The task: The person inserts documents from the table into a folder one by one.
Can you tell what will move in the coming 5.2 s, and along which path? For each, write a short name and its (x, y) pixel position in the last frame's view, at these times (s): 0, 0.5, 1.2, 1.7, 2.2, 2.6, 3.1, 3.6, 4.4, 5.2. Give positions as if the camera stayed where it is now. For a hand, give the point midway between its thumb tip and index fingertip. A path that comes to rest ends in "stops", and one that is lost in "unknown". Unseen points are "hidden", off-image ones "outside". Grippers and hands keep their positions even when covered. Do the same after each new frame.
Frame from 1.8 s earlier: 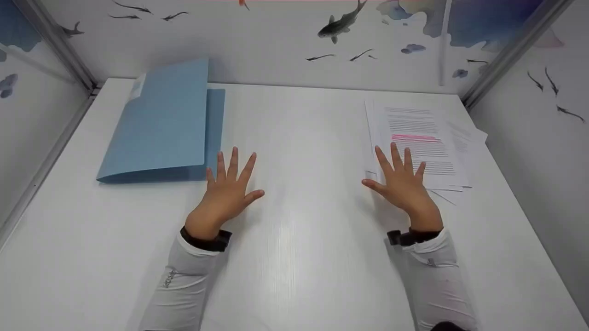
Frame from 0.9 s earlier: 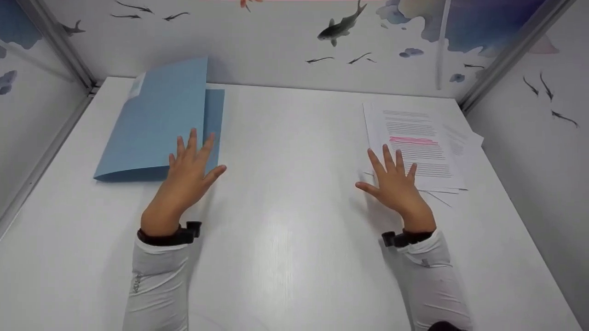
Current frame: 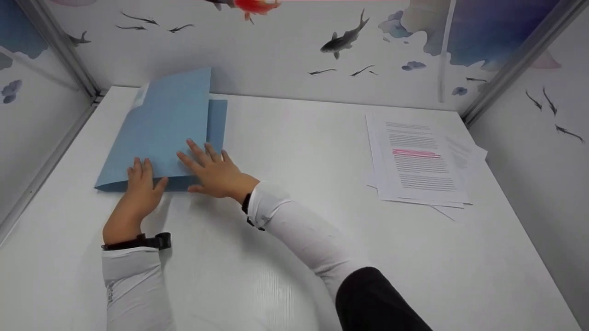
light blue clip folder: (167, 133) (169, 138) (226, 145) (295, 164) (313, 170) (314, 171) (307, 174) (285, 175) (269, 169) (265, 180)
left hand: (163, 171) (178, 183) (211, 188) (277, 206) (289, 207) (284, 201) (272, 196) (254, 198) (219, 180) (252, 209)
right hand: (193, 173) (206, 186) (263, 193) (329, 218) (350, 227) (353, 214) (356, 218) (345, 208) (338, 204) (341, 209)

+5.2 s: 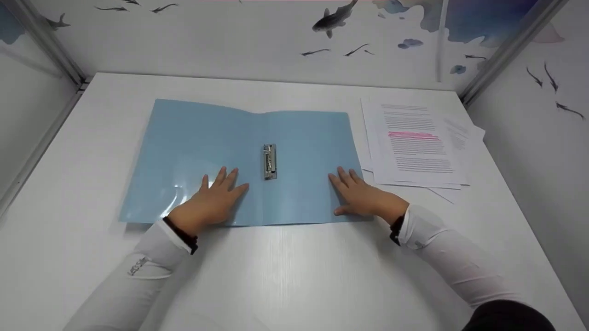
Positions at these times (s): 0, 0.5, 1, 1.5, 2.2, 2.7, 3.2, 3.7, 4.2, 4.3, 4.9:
left hand: (245, 195) (256, 192) (272, 187) (276, 190) (274, 190) (270, 190) unknown

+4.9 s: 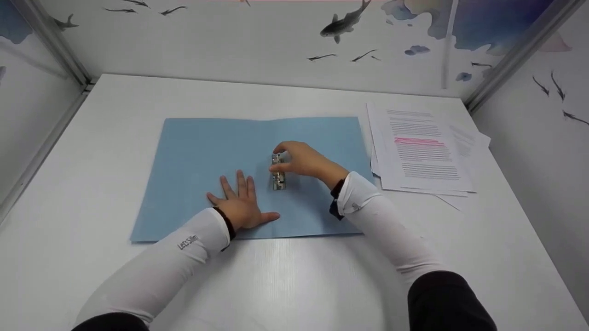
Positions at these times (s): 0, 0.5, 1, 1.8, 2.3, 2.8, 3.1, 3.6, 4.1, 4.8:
right hand: (277, 163) (280, 157) (277, 145) (277, 142) (276, 144) (333, 130) (395, 144) (459, 164) (456, 176) (456, 177)

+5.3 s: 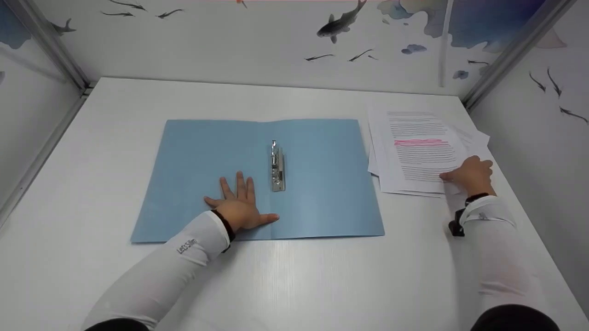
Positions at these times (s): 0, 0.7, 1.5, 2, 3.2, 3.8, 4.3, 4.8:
printed sheet with pink highlighting: (421, 148) (415, 149) (375, 134) (338, 165) (322, 170) stops
right hand: (460, 172) (464, 171) (421, 169) (387, 189) (372, 187) (377, 186) (413, 158) (453, 156)

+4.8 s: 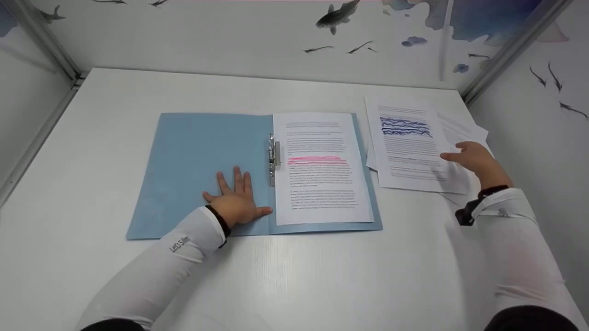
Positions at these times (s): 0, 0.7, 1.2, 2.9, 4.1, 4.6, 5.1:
printed sheet with one blue scribbled block: (410, 142) (411, 143) (409, 146) (428, 122) (337, 152) (324, 163) (321, 164)
right hand: (451, 151) (446, 171) (449, 171) (475, 151) (386, 174) (373, 178) (370, 178)

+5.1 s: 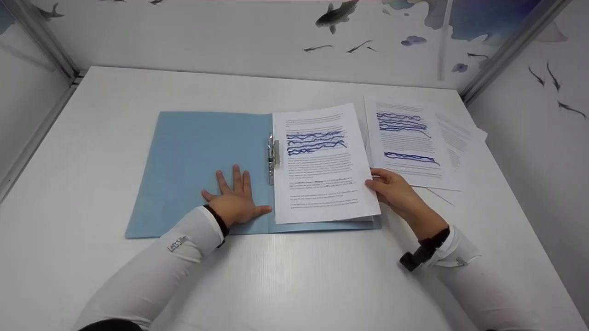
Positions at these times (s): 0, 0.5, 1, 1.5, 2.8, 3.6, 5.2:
printed sheet with two blue scribbled blocks: (407, 141) (407, 141) (407, 141) (407, 141) (406, 140) (406, 140) (416, 119)
right hand: (370, 177) (374, 175) (404, 158) (442, 143) (440, 164) (442, 160) (459, 139)

